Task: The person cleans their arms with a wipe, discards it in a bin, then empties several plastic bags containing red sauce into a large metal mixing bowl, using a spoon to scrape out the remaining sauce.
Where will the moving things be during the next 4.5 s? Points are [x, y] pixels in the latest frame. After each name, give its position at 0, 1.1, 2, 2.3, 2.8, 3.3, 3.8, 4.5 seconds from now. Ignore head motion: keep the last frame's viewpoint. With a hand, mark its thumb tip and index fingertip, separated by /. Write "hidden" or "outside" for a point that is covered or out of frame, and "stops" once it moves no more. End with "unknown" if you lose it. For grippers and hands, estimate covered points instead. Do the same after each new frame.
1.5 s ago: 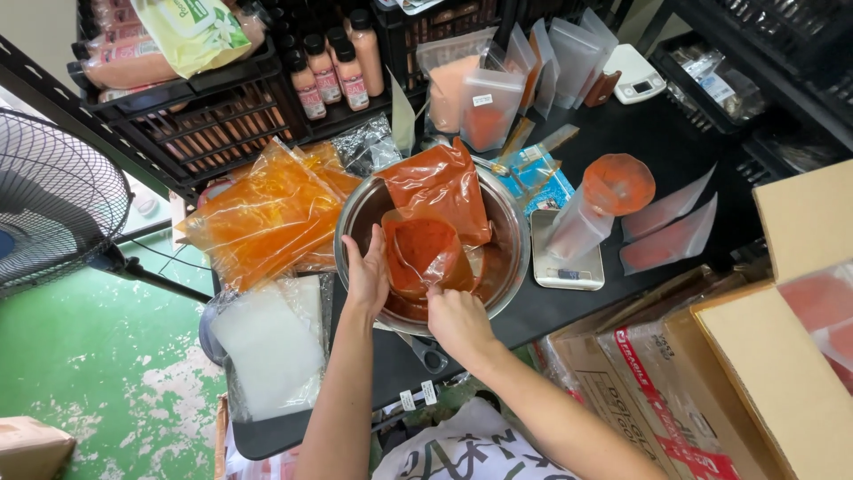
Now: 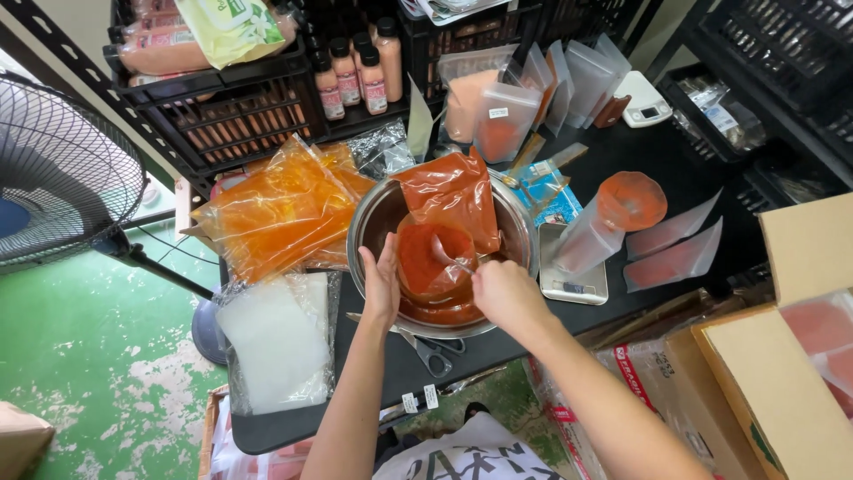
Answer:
metal spoon: [461, 265] [431, 282] [434, 259] [429, 274] [448, 264] [435, 264] [453, 264] [440, 269]
left hand: [357, 247]/[393, 228] [359, 246]/[393, 231] [354, 227]/[393, 217] [354, 224]/[391, 215] [347, 225]/[385, 216] [355, 219]/[397, 215] [352, 215]/[394, 211] [352, 228]/[391, 219]
right hand: [473, 280]/[481, 295] [439, 300]/[445, 310] [437, 277]/[437, 287] [434, 290]/[438, 296] [457, 291]/[459, 296] [443, 285]/[447, 290] [463, 289]/[467, 301] [448, 294]/[447, 306]

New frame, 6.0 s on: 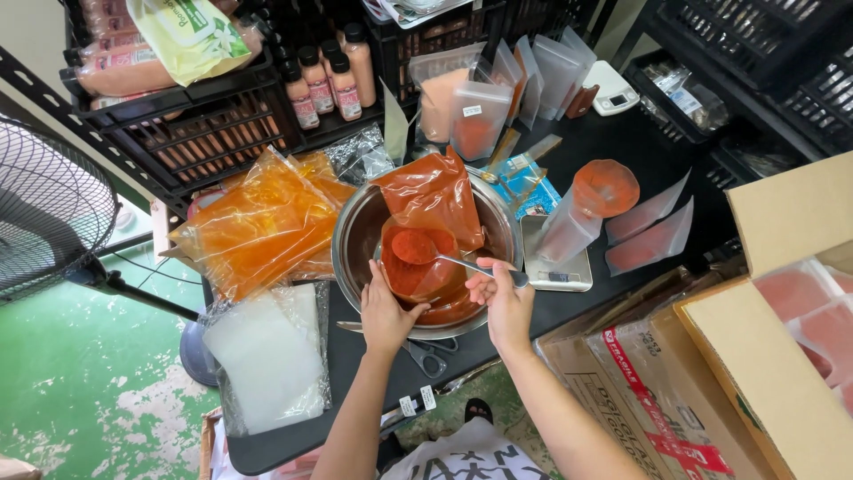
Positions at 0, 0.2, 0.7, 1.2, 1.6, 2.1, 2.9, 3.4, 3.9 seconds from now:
metal spoon: [450, 259] [462, 250] [631, 203] [639, 213] [528, 235] [433, 278] [477, 249] [653, 209] [626, 215]
right hand: [499, 267]/[480, 262] [515, 259]/[494, 253] [690, 222]/[667, 212] [658, 219]/[643, 215] [568, 251]/[549, 251] [461, 284]/[443, 283] [529, 256]/[509, 250] [693, 227]/[673, 220] [639, 226]/[623, 223]

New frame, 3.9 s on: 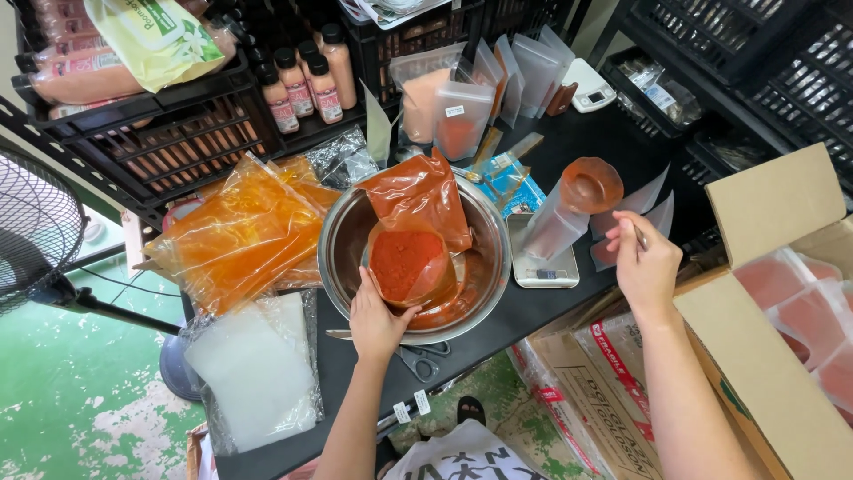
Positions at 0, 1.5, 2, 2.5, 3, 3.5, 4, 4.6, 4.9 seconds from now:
metal spoon: [612, 209] [446, 260] [564, 213] [626, 209] [611, 213] [567, 219] [416, 292] [448, 262] [504, 240]
right hand: [625, 220]/[609, 218] [491, 262]/[473, 258] [618, 225]/[599, 215] [656, 218]/[638, 212] [634, 218]/[617, 217] [601, 241]/[577, 237] [428, 306]/[415, 305] [492, 269]/[474, 266] [552, 251]/[534, 245]

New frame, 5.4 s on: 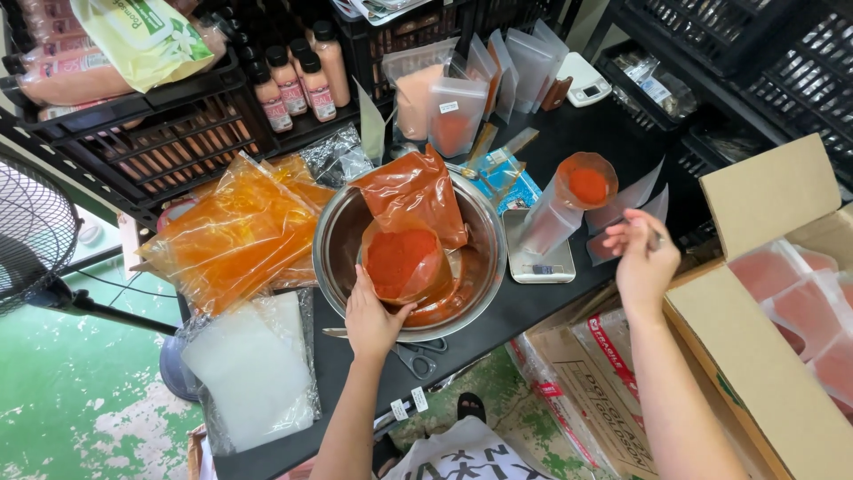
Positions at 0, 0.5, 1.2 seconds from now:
metal spoon: [618, 209] [608, 213] [414, 285]
right hand: [644, 220]/[627, 214] [625, 224]/[608, 220] [424, 301]/[411, 298]

